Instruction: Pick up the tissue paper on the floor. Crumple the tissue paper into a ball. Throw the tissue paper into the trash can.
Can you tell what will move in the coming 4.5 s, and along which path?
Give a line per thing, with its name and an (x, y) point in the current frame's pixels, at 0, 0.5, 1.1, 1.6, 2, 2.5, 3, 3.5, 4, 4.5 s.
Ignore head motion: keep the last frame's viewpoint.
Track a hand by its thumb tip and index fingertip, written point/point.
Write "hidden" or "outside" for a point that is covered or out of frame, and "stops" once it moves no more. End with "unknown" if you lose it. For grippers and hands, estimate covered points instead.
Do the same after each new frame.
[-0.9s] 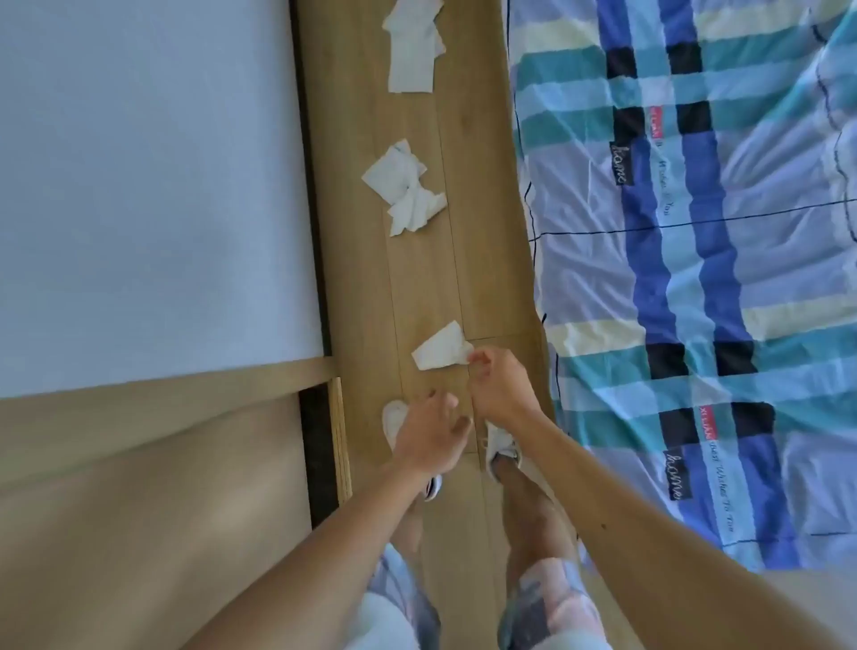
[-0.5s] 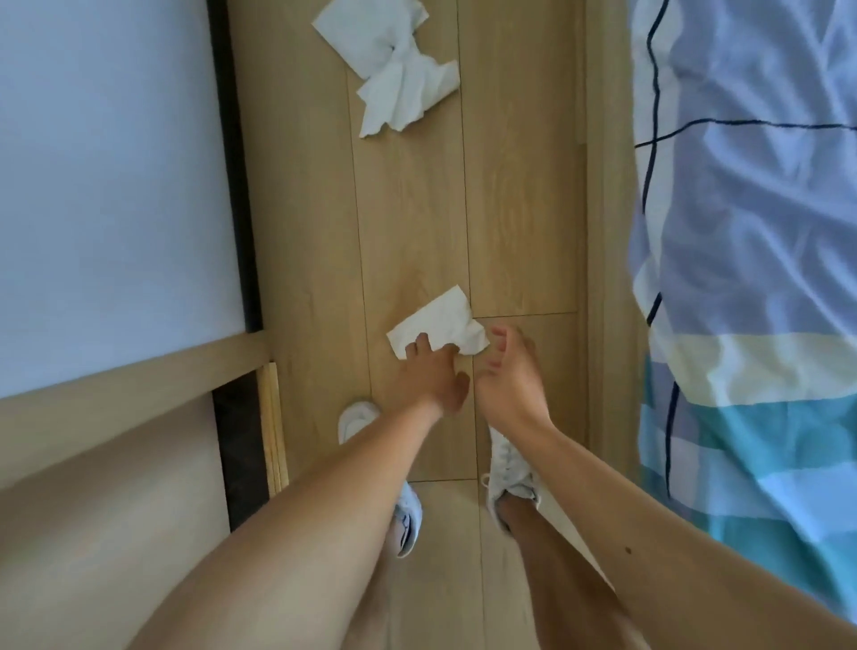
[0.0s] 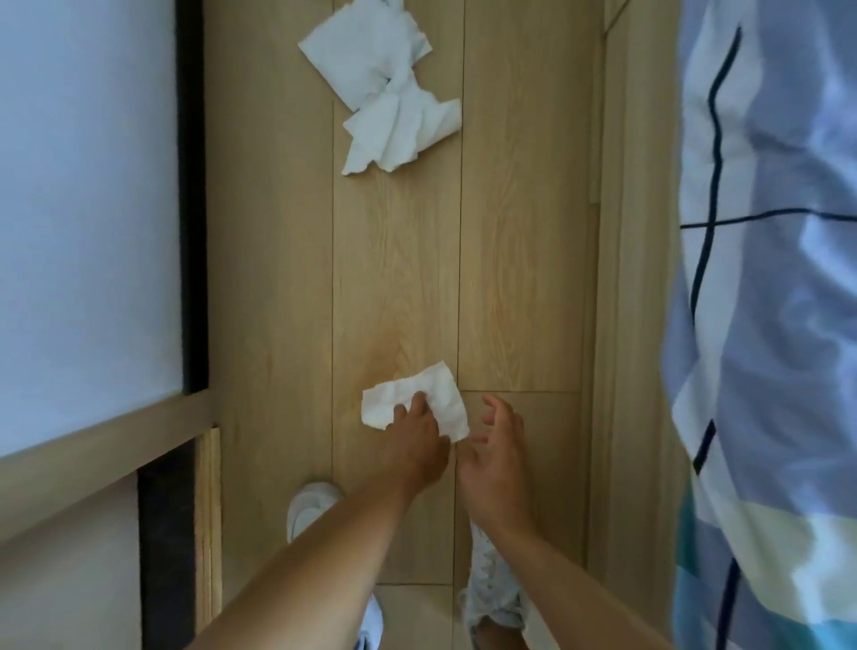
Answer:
small white tissue: (416, 399) (406, 283) outside (381, 32) (379, 25) hidden hidden hidden hidden hidden
creased white tissue: (364, 50) (364, 50) (364, 50) (364, 50) (388, 21) outside outside outside outside hidden
crumpled white tissue: (398, 127) (398, 127) (398, 127) (380, 137) (397, 138) outside outside outside hidden hidden
left hand: (446, 434)/(429, 402) (396, 305)/(377, 276) outside (373, 30)/(359, 20) (368, 18)/outside outside outside outside outside unknown
right hand: (462, 441)/(484, 397) (554, 370)/(572, 295) (456, 54)/outside (406, 140)/(396, 137) (397, 156)/(373, 148) outside outside outside outside unknown

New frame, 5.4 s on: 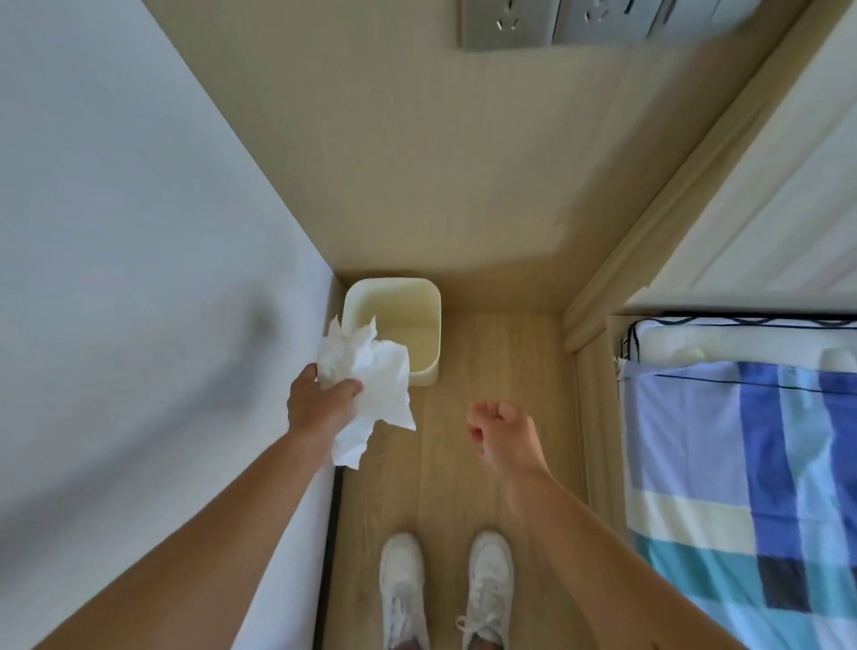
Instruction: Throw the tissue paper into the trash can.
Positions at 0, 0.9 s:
large white tissue sheets: (368, 386) (399, 323)
left hand: (361, 382)/(341, 376) (384, 307)/(365, 312)
right hand: (472, 418)/(473, 425) (441, 325)/(434, 326)

